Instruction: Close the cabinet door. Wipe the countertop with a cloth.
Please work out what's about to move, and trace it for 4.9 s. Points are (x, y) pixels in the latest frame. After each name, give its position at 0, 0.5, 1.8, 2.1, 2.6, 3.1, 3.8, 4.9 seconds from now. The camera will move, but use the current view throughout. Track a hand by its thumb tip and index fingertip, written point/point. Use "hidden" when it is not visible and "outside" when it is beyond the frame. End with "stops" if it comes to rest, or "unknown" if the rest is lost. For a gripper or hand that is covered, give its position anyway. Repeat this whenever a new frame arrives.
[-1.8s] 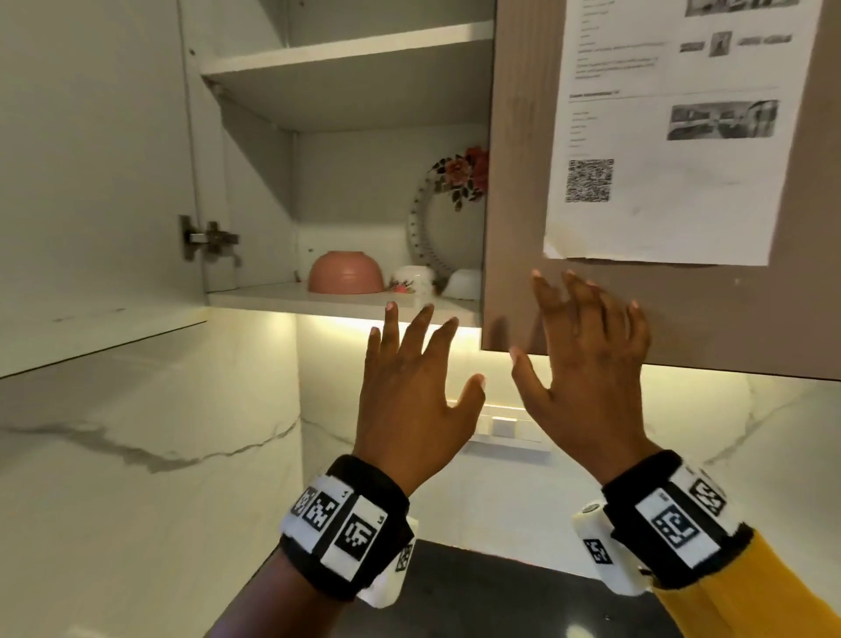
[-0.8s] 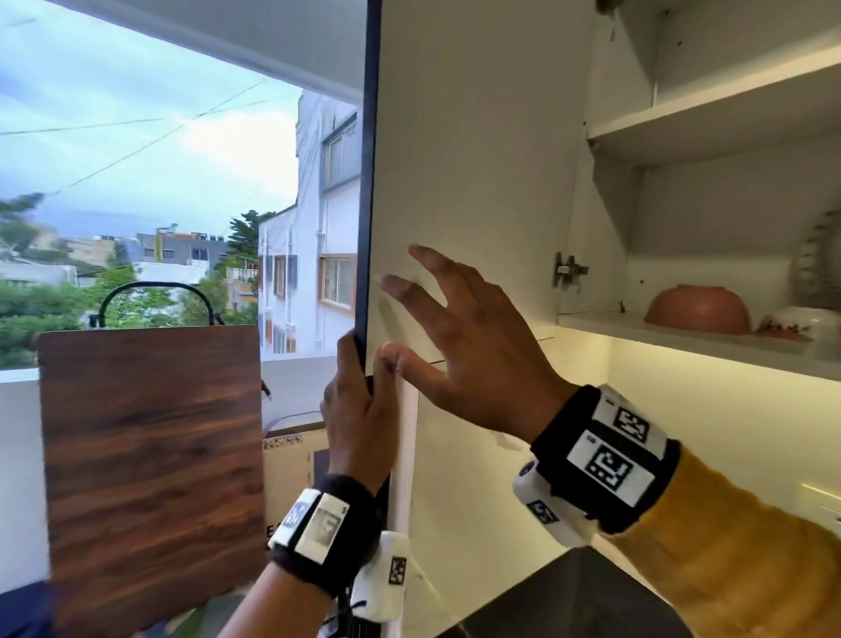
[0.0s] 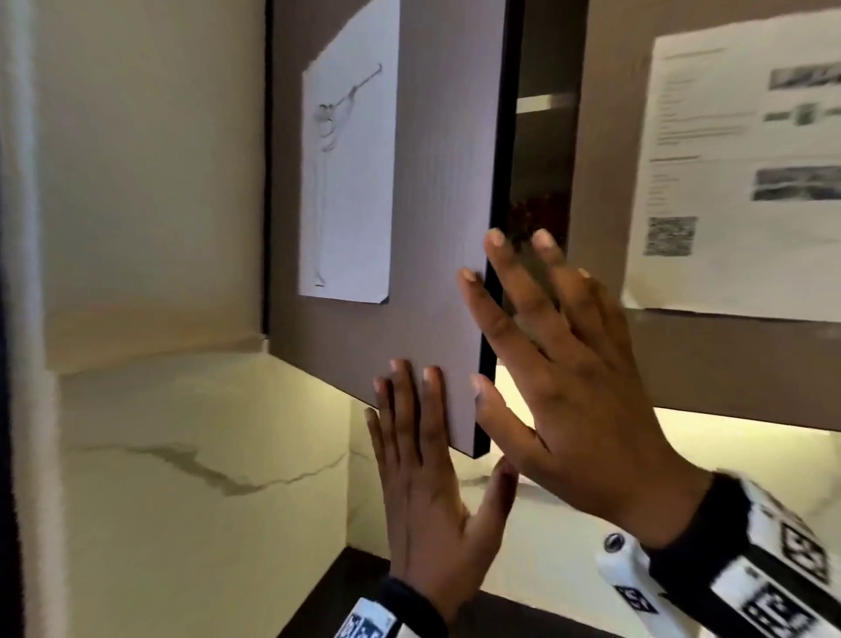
brown cabinet door with a figure drawing: (381, 184) (402, 197) (502, 288) hidden hidden hidden hidden hidden
left hand: (508, 454)/(436, 374) (534, 441)/(499, 370) (598, 497)/(582, 428) outside/(727, 616) outside outside outside outside
right hand: (477, 377)/(479, 273) (527, 365)/(545, 290) (634, 450)/(634, 420) (763, 602)/(755, 582) outside outside outside outside

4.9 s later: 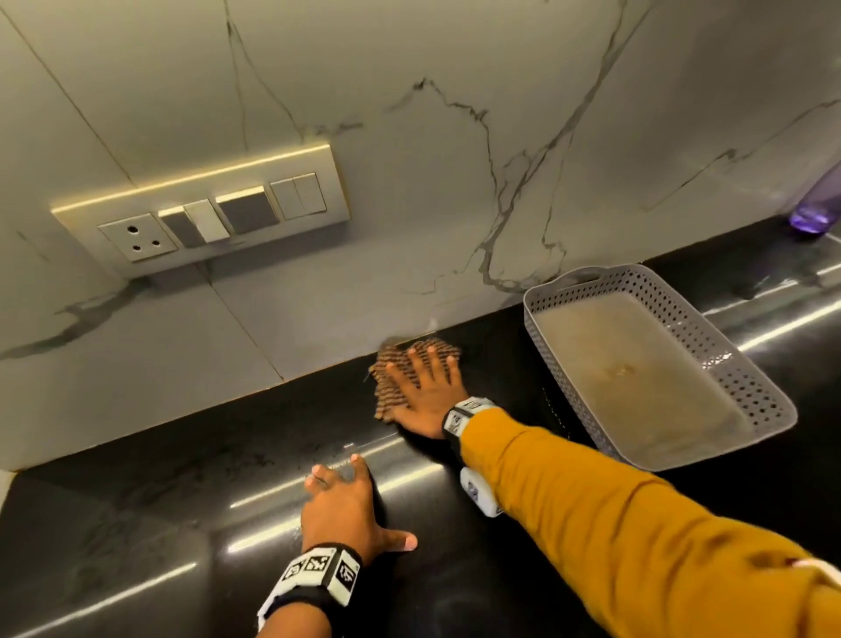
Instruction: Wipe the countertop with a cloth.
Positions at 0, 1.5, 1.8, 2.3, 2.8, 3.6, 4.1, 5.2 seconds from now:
brown checkered cloth: (411, 375) (507, 413) (416, 372) (442, 365) (256, 467) (102, 551) (61, 551) (95, 490)
left hand: (414, 543)/(348, 450) (421, 539)/(354, 447) (416, 537)/(347, 446) (327, 554)/(228, 533) outside/(87, 630) outside outside outside
right hand: (390, 407)/(395, 363) (481, 449)/(492, 397) (396, 410)/(403, 364) (425, 402)/(428, 359) (239, 522)/(242, 463) (111, 600)/(88, 550) (81, 591)/(50, 551) (75, 547)/(82, 492)

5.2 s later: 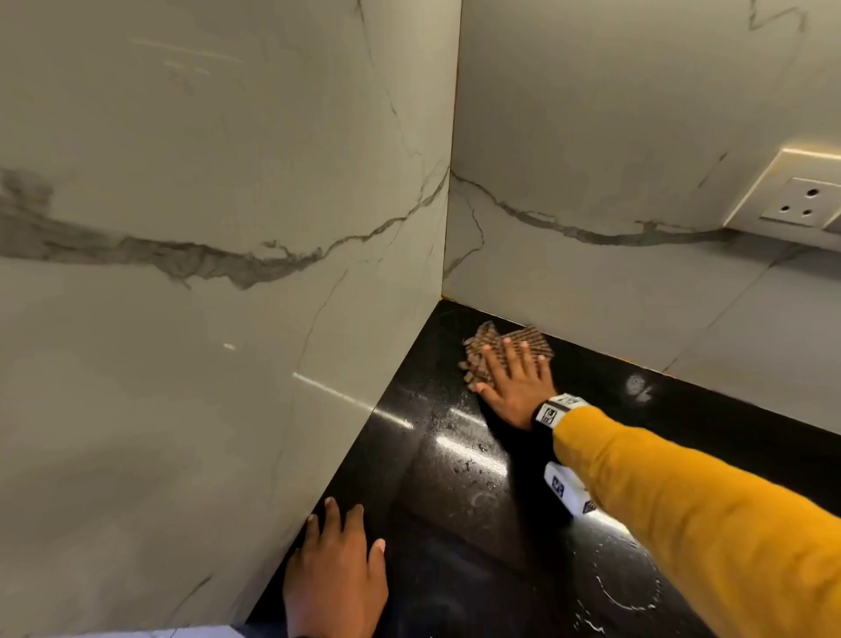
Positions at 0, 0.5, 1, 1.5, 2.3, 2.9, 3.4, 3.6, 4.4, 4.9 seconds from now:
brown checkered cloth: (505, 354) (492, 419) (404, 455) (526, 498) (636, 618) (352, 633) (490, 506) (526, 508) outside outside
left hand: (393, 518)/(368, 469) (366, 553)/(349, 497) (361, 568)/(342, 516) outside/(334, 610) outside outside outside/(287, 626) outside/(283, 608) outside outside/(472, 634)
right hand: (479, 383)/(488, 348) (487, 464)/(484, 411) (385, 514)/(389, 458) (512, 554)/(511, 488) outside/(617, 599) outside/(320, 635) (450, 543)/(474, 488) (484, 534)/(511, 487) outside outside

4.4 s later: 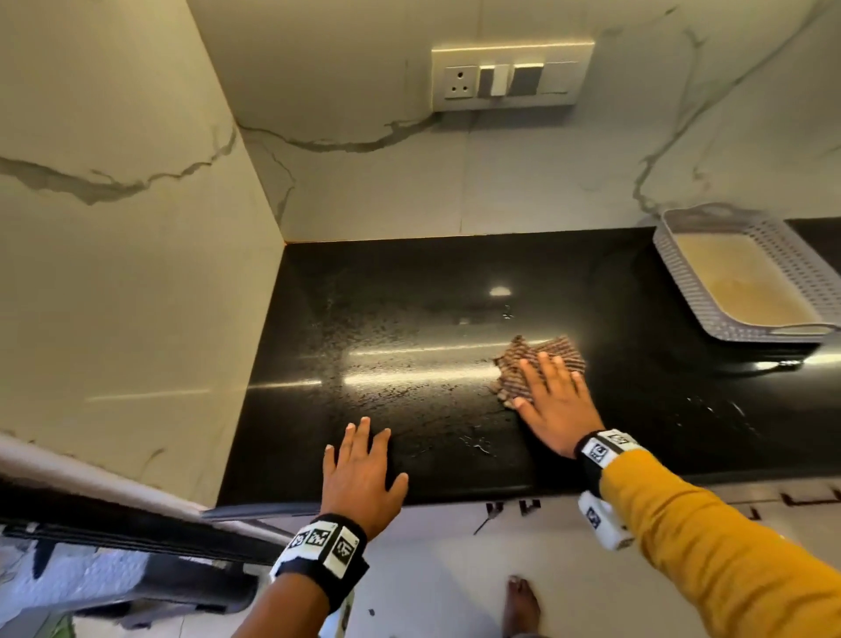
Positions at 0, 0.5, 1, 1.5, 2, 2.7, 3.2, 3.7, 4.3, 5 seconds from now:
brown checkered cloth: (537, 370) (439, 431) (612, 413) (470, 432) (690, 412) (648, 424) (760, 400) (556, 383) (615, 340) (660, 333)
left hand: (402, 470)/(384, 423) (391, 463)/(383, 421) (395, 461)/(405, 427) (412, 464)/(407, 416) (540, 459)/(524, 406) (547, 452)/(513, 377) (545, 433)/(512, 365) (513, 397)/(442, 337) (514, 396)/(438, 334) (508, 399)/(444, 329)
right hand: (515, 399)/(522, 362) (434, 484)/(428, 434) (591, 448)/(596, 408) (460, 484)/(456, 433) (669, 452)/(671, 417) (644, 469)/(642, 418) (729, 418)/(730, 403) (563, 422)/(557, 381) (602, 380)/(607, 345) (649, 367)/(652, 326)

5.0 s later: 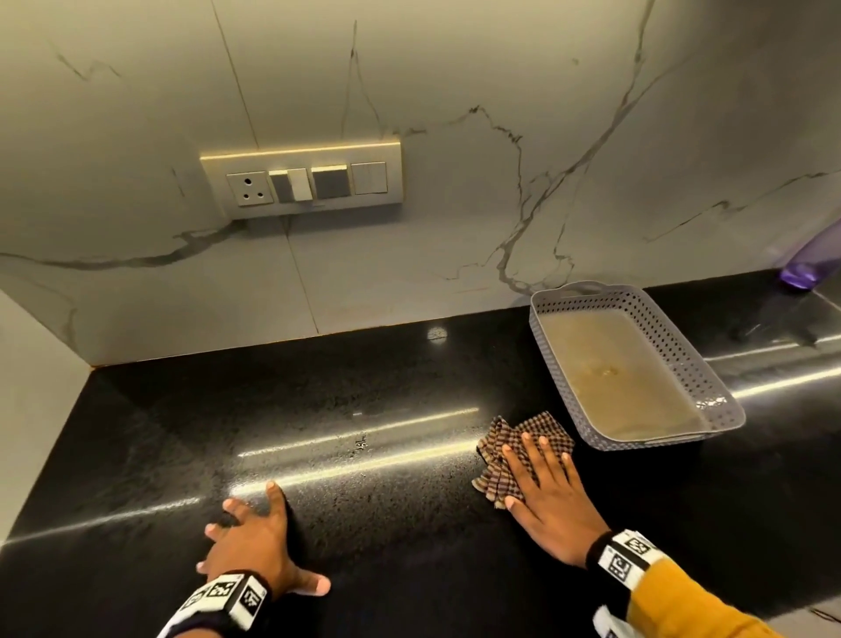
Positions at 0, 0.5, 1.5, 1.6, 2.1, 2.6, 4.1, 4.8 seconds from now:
brown checkered cloth: (522, 455) (435, 362) (407, 416) (364, 453) (500, 412) (364, 534) (528, 582) (712, 490)
left hand: (333, 589)/(267, 481) (326, 589)/(268, 480) (324, 591)/(266, 483) (325, 591)/(265, 483) (329, 590)/(265, 480) (328, 588)/(262, 481) (491, 539)/(478, 473) (554, 554)/(525, 451)
right hand: (512, 502)/(514, 447) (407, 393)/(417, 359) (380, 460)/(387, 416) (350, 502)/(350, 452) (482, 446)/(495, 407) (365, 605)/(354, 535) outside/(517, 584) (738, 519)/(725, 480)

